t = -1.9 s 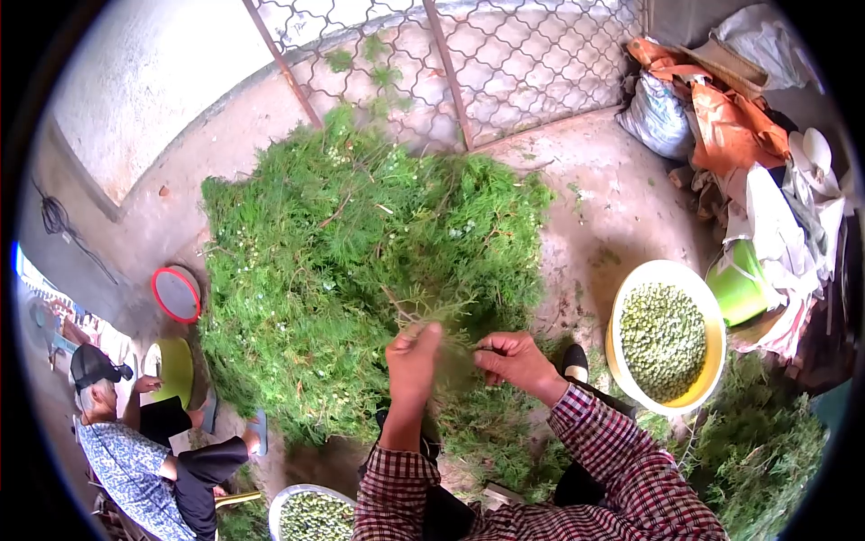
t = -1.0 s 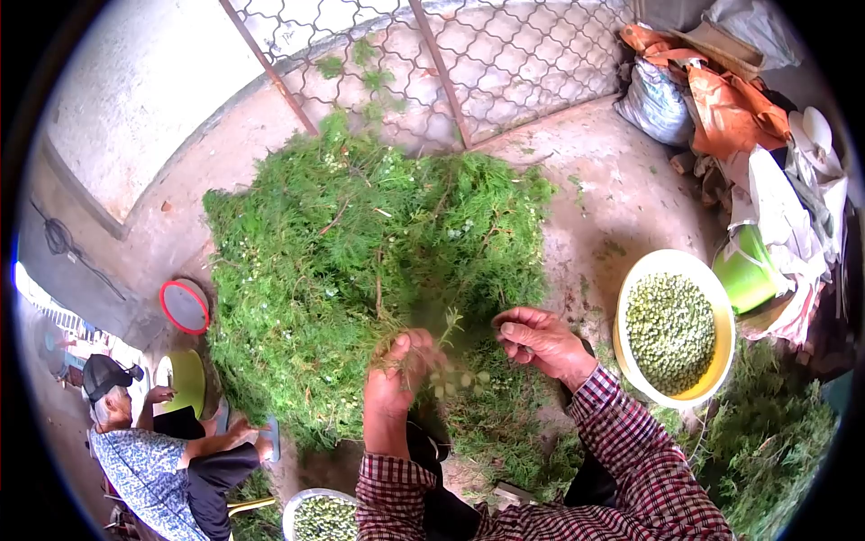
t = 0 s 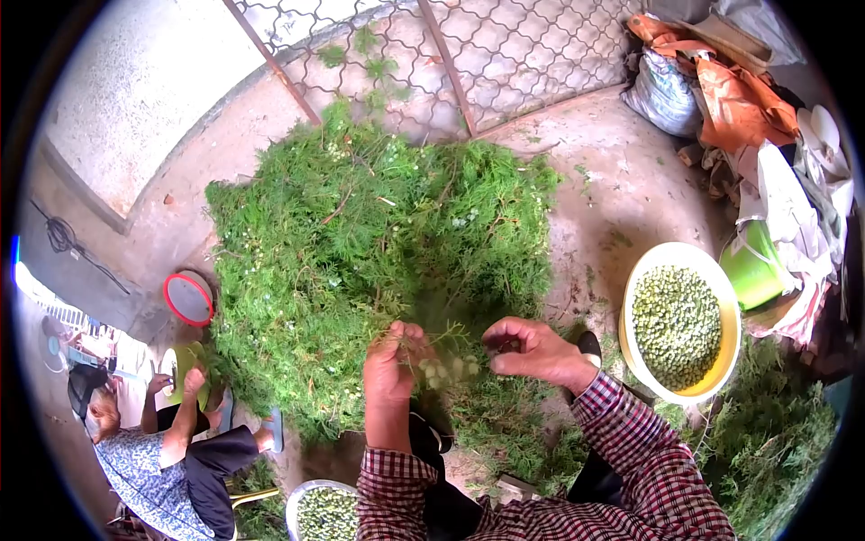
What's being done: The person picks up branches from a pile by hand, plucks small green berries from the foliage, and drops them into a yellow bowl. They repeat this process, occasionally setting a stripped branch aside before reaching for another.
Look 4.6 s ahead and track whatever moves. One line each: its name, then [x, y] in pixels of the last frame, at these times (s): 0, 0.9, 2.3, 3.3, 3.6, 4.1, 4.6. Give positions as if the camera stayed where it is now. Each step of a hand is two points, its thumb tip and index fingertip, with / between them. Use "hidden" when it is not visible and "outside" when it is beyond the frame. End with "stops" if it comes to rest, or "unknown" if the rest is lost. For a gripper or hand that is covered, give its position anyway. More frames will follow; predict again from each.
green cypress sprig with berries: [430, 353] [448, 328] [409, 335] [448, 318] [437, 326] [413, 327] [423, 329]
left hand: [395, 324]/[406, 332] [418, 323]/[445, 315] [381, 317]/[396, 321] [469, 339]/[474, 336] [462, 344]/[465, 346] [425, 340]/[425, 339] [433, 335]/[430, 334]
right hand: [492, 366]/[485, 338] [477, 351]/[468, 350] [571, 333]/[561, 326] [478, 356]/[474, 346] [483, 351]/[479, 347] [512, 336]/[509, 330] [481, 364]/[473, 334]

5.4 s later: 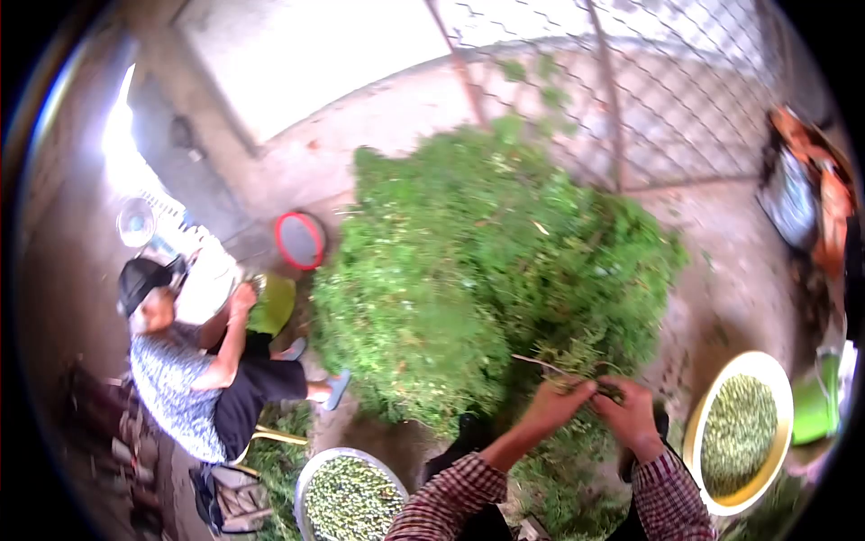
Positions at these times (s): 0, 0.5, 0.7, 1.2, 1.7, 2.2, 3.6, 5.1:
green cypress sprig with berries: [574, 369] [567, 367] [570, 368] [572, 374] [541, 375] [543, 395] hidden hidden
left hand: [589, 382]/[591, 386] [582, 382]/[585, 389] [585, 383]/[585, 393] [589, 390]/[586, 390] [552, 377]/[549, 386] [557, 412]/[556, 415] [482, 384]/[491, 384] [460, 371]/[472, 369]
right hand: [596, 399]/[599, 383] [588, 401]/[584, 390] [586, 404]/[585, 388] [598, 403]/[597, 391] [619, 398]/[619, 395] [752, 388]/[763, 372] [629, 431]/[639, 421] [481, 493]/[486, 472]

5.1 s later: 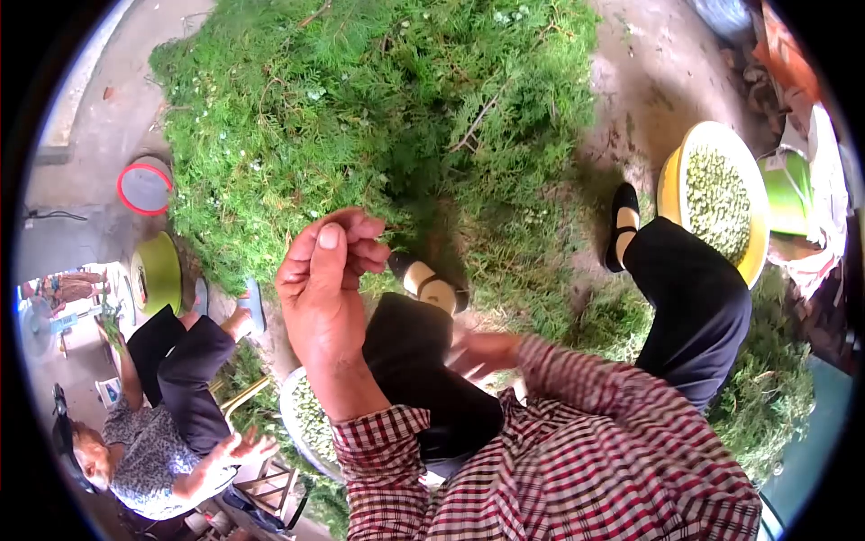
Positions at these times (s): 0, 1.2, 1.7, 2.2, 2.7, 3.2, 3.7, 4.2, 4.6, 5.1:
long-stemmed cypress branch with berries: hidden hidden hidden hidden [457, 123] [537, 75] [628, 130] [562, 134] [562, 140] [570, 143]
left hand: [326, 229]/[350, 211] [334, 239]/[358, 227] [382, 229]/[396, 216] [455, 209]/[470, 199] [508, 169]/[503, 160] [573, 154]/[567, 146] [617, 184]/[607, 178] [541, 122]/[548, 118] [523, 106]/[530, 99] [521, 109]/[534, 108]
right hand: [465, 361]/[456, 325] [509, 230]/[517, 208] [521, 238]/[526, 235] [582, 244]/[574, 236] [608, 213]/[598, 204] [653, 151]/[648, 130] [669, 124]/[651, 121] [673, 116]/[654, 116] [652, 149]/[632, 144] [616, 142]/[599, 122]

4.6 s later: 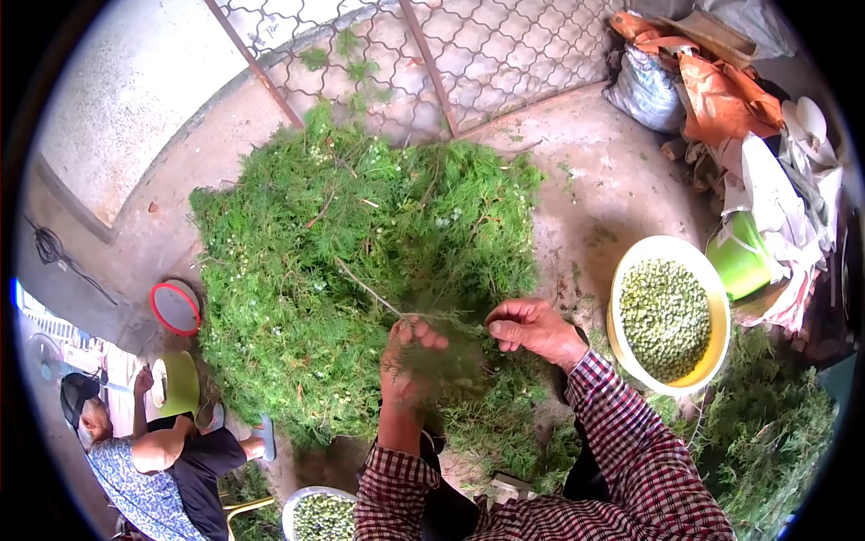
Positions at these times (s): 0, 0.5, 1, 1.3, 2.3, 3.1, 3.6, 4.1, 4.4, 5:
long-stemmed cypress branch with berries: [432, 338] [433, 341] [420, 350] [423, 351] [404, 355] [421, 364] [398, 358] [416, 367] [418, 357] [451, 358]
left hand: [408, 324]/[415, 318] [400, 330]/[413, 325] [389, 325]/[413, 320] [389, 326]/[413, 329] [354, 323]/[368, 335] [383, 325]/[396, 340] [354, 326]/[369, 336] [383, 322]/[397, 329] [395, 322]/[407, 321] [454, 375]/[454, 332]
right hand: [495, 327]/[488, 326] [478, 327]/[474, 314] [465, 352]/[458, 343] [466, 347]/[463, 342] [480, 343]/[475, 350] [452, 378]/[454, 378] [476, 354]/[469, 351] [448, 400]/[444, 361] [455, 385]/[446, 370] [472, 372]/[463, 375]

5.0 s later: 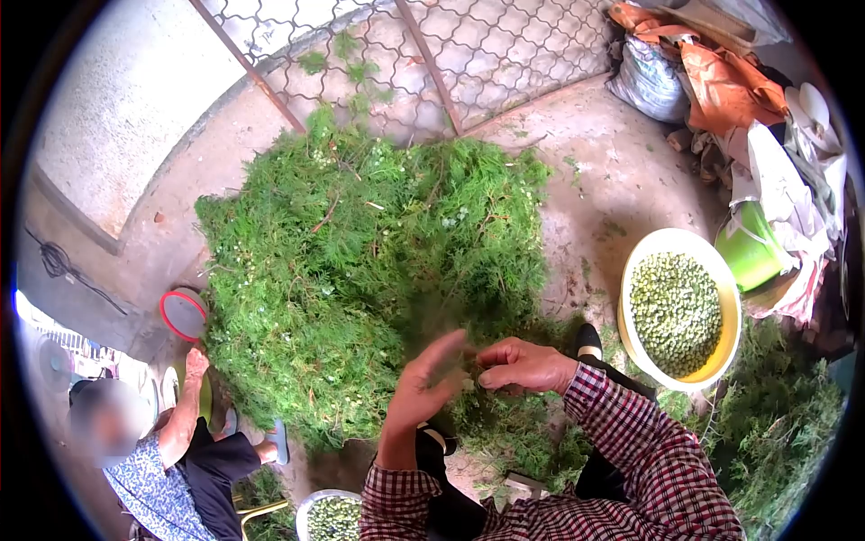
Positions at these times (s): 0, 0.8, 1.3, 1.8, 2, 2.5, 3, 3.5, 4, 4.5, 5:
long-stemmed cypress branch with berries: [459, 362] [463, 370] [461, 382] [456, 378] [462, 392] [464, 364] [481, 423] [489, 441] [503, 447] [511, 445] [513, 443]
left hand: [463, 380]/[462, 336] [460, 383]/[465, 380] [458, 382]/[463, 380] [463, 387]/[467, 385] [461, 390]/[467, 389] [467, 366]/[474, 365] [496, 423]/[501, 419] [496, 458]/[503, 453] [503, 460]/[508, 456] [512, 454]/[517, 453] [513, 449]/[519, 450]
right hand: [481, 377]/[473, 379] [480, 367]/[476, 381] [473, 367]/[467, 373] [478, 376]/[471, 376] [492, 356]/[484, 350] [505, 341]/[495, 341] [502, 427]/[497, 418] [560, 404]/[549, 403] [547, 446]/[533, 438] [541, 461]/[527, 443] [538, 454]/[529, 439]

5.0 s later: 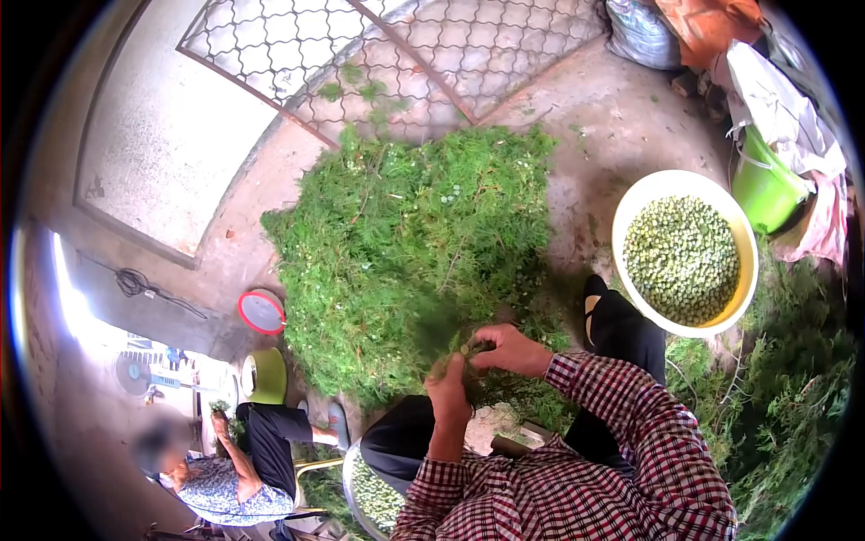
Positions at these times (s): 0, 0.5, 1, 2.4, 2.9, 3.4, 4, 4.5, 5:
long-stemmed cypress branch with berries: [454, 349] [446, 347] [460, 351] [461, 377] [443, 368] [435, 381] [463, 384] [431, 373] [430, 365]
left hand: [456, 355]/[461, 357] [441, 354]/[442, 358] [471, 359]/[472, 360] [475, 384]/[476, 378] [451, 381]/[446, 378] [423, 373]/[426, 369] [477, 394]/[479, 393] [384, 373]/[395, 365] [401, 364]/[413, 355]
right hand: [475, 361]/[471, 349] [491, 322]/[492, 321] [479, 356]/[476, 350] [480, 369]/[473, 365] [519, 336]/[516, 329] [483, 392]/[480, 384] [483, 364]/[478, 366] [702, 237]/[709, 212] [492, 403]/[490, 363]

